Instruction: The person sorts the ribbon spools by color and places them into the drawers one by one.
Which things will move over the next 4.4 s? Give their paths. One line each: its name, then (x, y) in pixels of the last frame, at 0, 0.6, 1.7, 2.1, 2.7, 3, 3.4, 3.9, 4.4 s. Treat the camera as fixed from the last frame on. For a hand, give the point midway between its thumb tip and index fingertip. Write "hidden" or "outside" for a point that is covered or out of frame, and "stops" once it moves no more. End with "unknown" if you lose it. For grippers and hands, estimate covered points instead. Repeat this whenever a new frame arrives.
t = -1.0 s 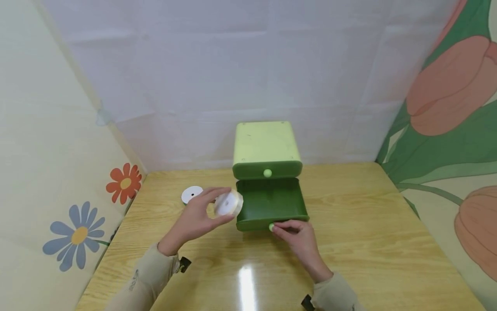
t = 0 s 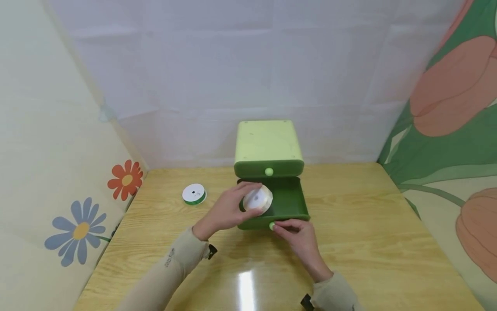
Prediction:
left hand: (255, 198) (255, 200) (244, 171) (237, 155) stops
right hand: (265, 227) (265, 226) (265, 228) (264, 229) (265, 229) (265, 227) (265, 223) (264, 218) (263, 211)

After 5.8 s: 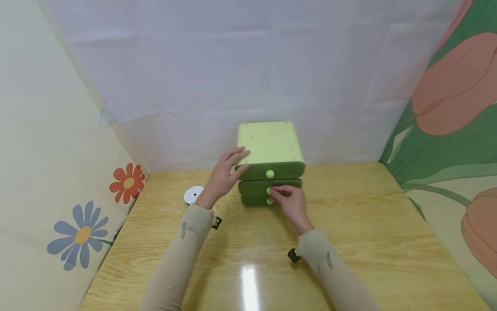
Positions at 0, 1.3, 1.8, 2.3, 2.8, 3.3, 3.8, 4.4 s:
right hand: (261, 190) (269, 192) (266, 202) (262, 202) (262, 204) (261, 206) (262, 211) (263, 216)

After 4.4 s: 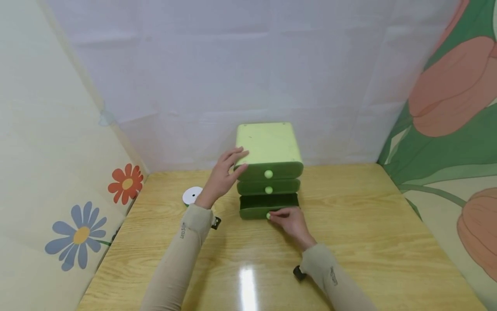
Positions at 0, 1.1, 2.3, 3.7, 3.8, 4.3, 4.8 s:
green drawer with round knob: (269, 206) (269, 212) (270, 218) stops
right hand: (261, 216) (260, 227) (262, 239) stops

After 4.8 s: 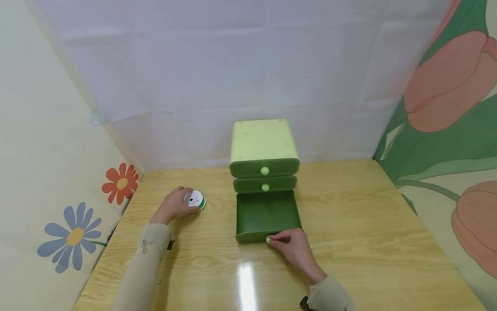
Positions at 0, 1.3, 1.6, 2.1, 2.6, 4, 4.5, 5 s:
green ribbon spool: (194, 201) (243, 211) (250, 210) (257, 209) (260, 211) (255, 207) stops
left hand: (188, 199) (238, 211) (245, 212) (252, 211) (256, 212) (245, 168) (241, 162) (240, 161)

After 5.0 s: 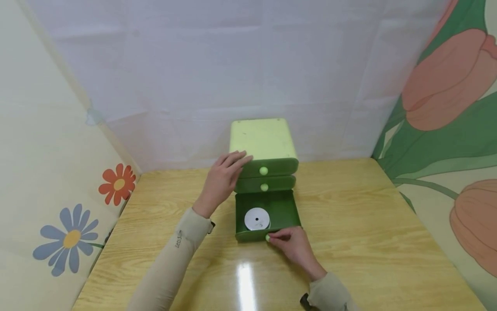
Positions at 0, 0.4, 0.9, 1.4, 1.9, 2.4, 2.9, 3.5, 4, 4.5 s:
green drawer with round knob: (268, 216) (267, 214) (266, 211) (265, 207) (265, 204) (265, 202) stops
right hand: (259, 239) (259, 234) (258, 226) (258, 219) (257, 213) (257, 206) (257, 202) stops

